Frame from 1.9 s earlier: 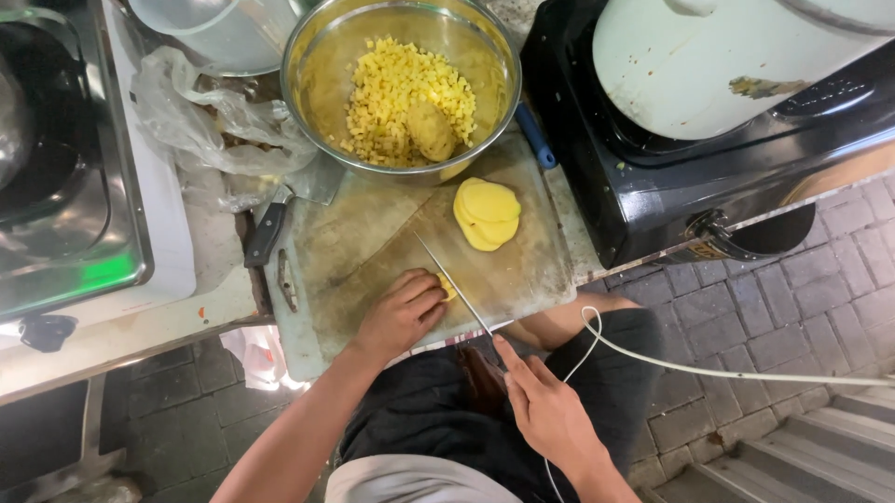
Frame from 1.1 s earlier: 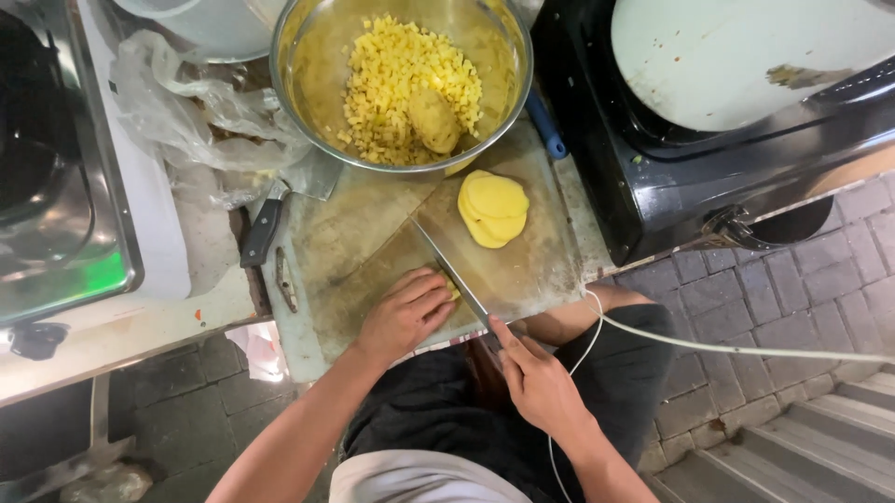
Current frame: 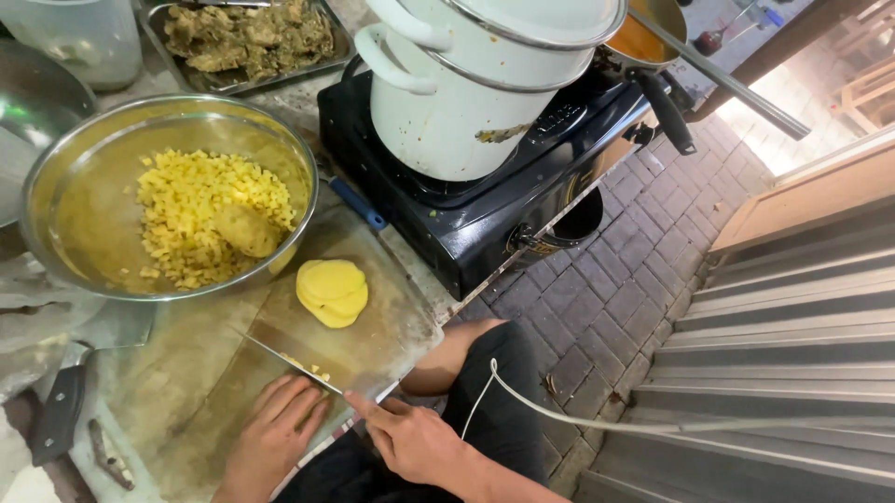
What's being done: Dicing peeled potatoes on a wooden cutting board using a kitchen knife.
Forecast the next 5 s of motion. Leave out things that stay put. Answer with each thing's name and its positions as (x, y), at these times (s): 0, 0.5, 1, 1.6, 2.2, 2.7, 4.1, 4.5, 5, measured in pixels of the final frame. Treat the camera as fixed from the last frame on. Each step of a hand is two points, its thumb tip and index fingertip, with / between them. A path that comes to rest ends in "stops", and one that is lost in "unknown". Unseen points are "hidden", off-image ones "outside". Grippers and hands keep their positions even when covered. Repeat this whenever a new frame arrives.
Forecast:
kitchen knife with dark brown handle: (322, 377) (299, 387) (297, 384) (300, 380) (297, 393) (297, 377) (290, 376) stops
bunch of potato strips: (316, 388) (300, 399) (290, 397) (305, 399) (305, 404) hidden hidden (307, 401) (298, 386)
left hand: (329, 402)/(320, 399) (312, 417)/(304, 411) (301, 412)/(297, 406) (312, 416)/(306, 411) (314, 422)/(312, 407) (315, 415)/(311, 403) (310, 412)/(308, 399) (309, 417)/(305, 402) (305, 413)/(301, 403)
right hand: (371, 426)/(346, 390) (347, 432)/(332, 407) (350, 432)/(324, 390) (346, 429)/(321, 387) (338, 446)/(321, 399) (343, 433)/(323, 392) (337, 429)/(316, 388) (335, 420)/(305, 379) (333, 434)/(312, 391)

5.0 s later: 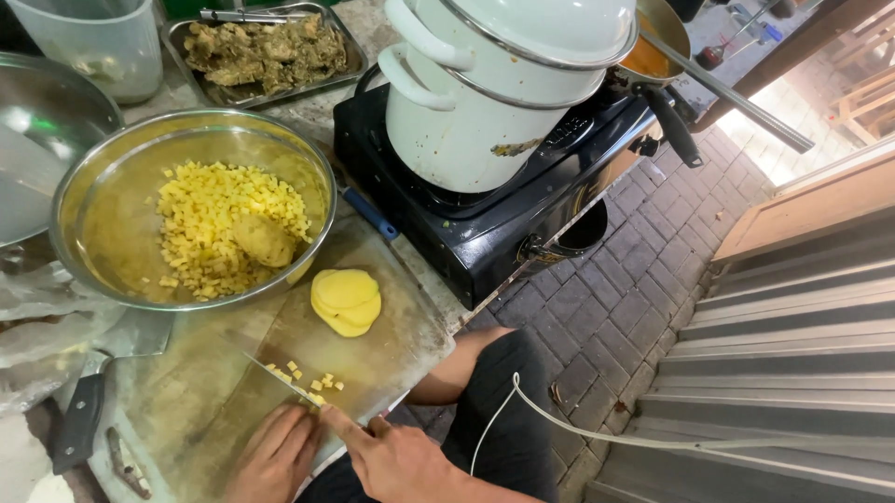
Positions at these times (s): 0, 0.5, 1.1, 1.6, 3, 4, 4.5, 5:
kitchen knife with dark brown handle: (303, 393) (293, 389) (294, 396) (279, 395) (284, 391) (286, 400) (281, 395) (287, 408)
bunch of potato strips: (312, 402) (314, 412) hidden hidden hidden hidden (296, 420) (292, 419)
left hand: (319, 429)/(314, 419) (318, 433)/(311, 427) (318, 426)/(311, 415) (305, 427)/(299, 411) (310, 431)/(303, 423) (310, 432)/(303, 422) (309, 435)/(303, 431) (307, 442)/(297, 431)
right hand: (347, 451)/(326, 407) (341, 431)/(313, 392) (340, 448)/(317, 407) (329, 440)/(301, 403) (335, 440)/(305, 396) (333, 451)/(308, 410) (330, 441)/(300, 402) (331, 462)/(303, 417)

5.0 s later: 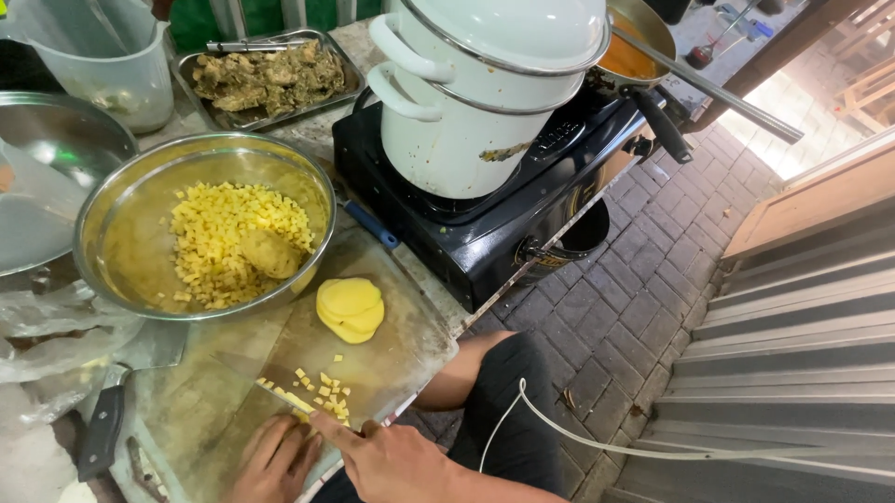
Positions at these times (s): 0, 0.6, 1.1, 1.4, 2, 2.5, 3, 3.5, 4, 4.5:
kitchen knife with dark brown handle: (296, 404) (295, 404) (295, 398) (302, 379) (321, 386) (302, 385) (238, 236) (269, 228) (355, 266) (448, 377)
bunch of potato strips: (302, 415) (303, 418) (304, 420) (305, 421) (296, 431) (295, 436) stops
small batch of diced potato: (326, 394) (326, 394) (326, 394) (321, 372) (318, 387) (312, 394) (232, 227) (239, 206) hidden hidden
left hand: (317, 439)/(308, 429) (314, 436)/(304, 428) (315, 438)/(308, 433) (316, 437)/(308, 428) (295, 432)/(282, 425) (414, 442)/(413, 382) (325, 277)/(333, 227) (308, 248)/(322, 208) (269, 221)/(271, 190) (223, 247)/(210, 257)
right hand: (340, 454)/(312, 413) (344, 451)/(319, 412) (345, 435)/(318, 400) (360, 410)/(327, 383) (377, 415)/(370, 388) (402, 427)/(428, 406) (338, 306)/(363, 287) (347, 291)/(369, 270) (407, 318)/(427, 288) (499, 405)/(490, 397)

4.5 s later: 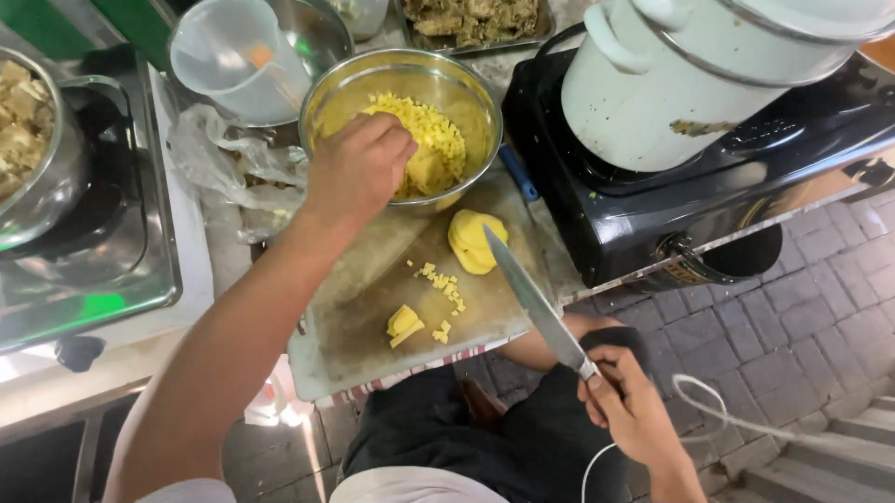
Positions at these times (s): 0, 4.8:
left hand: (412, 143)/(400, 149) (468, 306)/(467, 299)

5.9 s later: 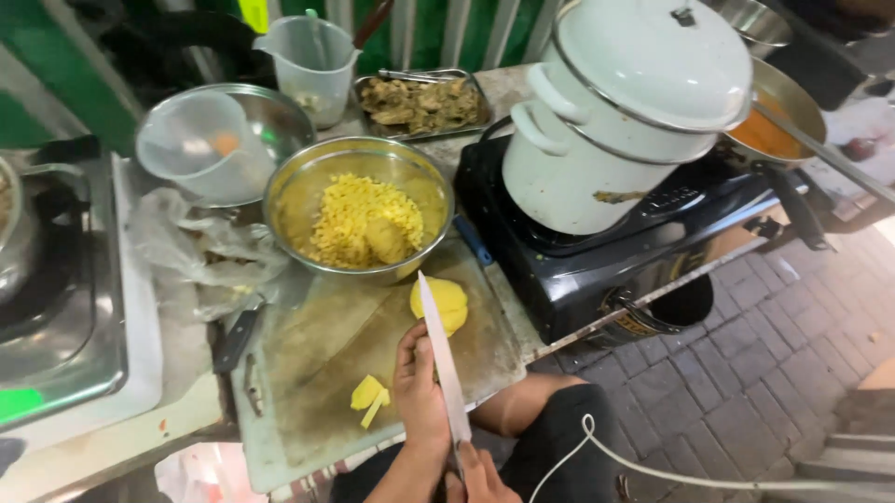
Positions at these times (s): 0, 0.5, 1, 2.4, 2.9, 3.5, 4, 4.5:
kitchen knife with dark brown handle: (450, 388) (436, 352) (517, 413) (420, 427) (409, 425) (404, 417) (403, 412) (400, 403)
left hand: (422, 341)/(429, 330) (345, 225)/(359, 217) (369, 176)/(332, 147) (375, 402)/(364, 400) (375, 406)/(368, 401) (376, 402)/(366, 398) (376, 401)/(371, 395) (375, 408)/(368, 403)
right hand: (455, 470)/(464, 440) (475, 437)/(460, 397) (529, 484)/(528, 457) (452, 497)/(446, 450) (450, 483)/(432, 444) (448, 474)/(429, 435) (445, 466)/(426, 430) (440, 455)/(425, 418)

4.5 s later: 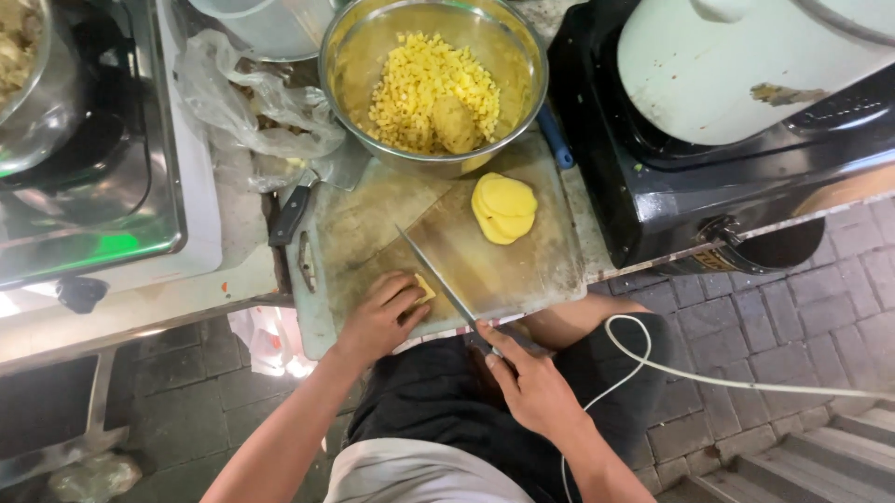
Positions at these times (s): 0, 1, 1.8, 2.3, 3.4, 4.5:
kitchen knife with dark brown handle: (456, 303) (454, 300) (437, 299) (447, 317) (436, 318) (437, 321)
left hand: (430, 304)/(423, 298) (427, 310)/(424, 299) (424, 306)/(420, 298) (420, 306)/(417, 302) (417, 308)/(413, 307) (413, 313)/(406, 309)
right hand: (492, 360)/(479, 322) (486, 352)/(475, 317) (469, 345)/(455, 312) (483, 371)/(467, 336) (475, 370)/(458, 335) (466, 372)/(454, 335)

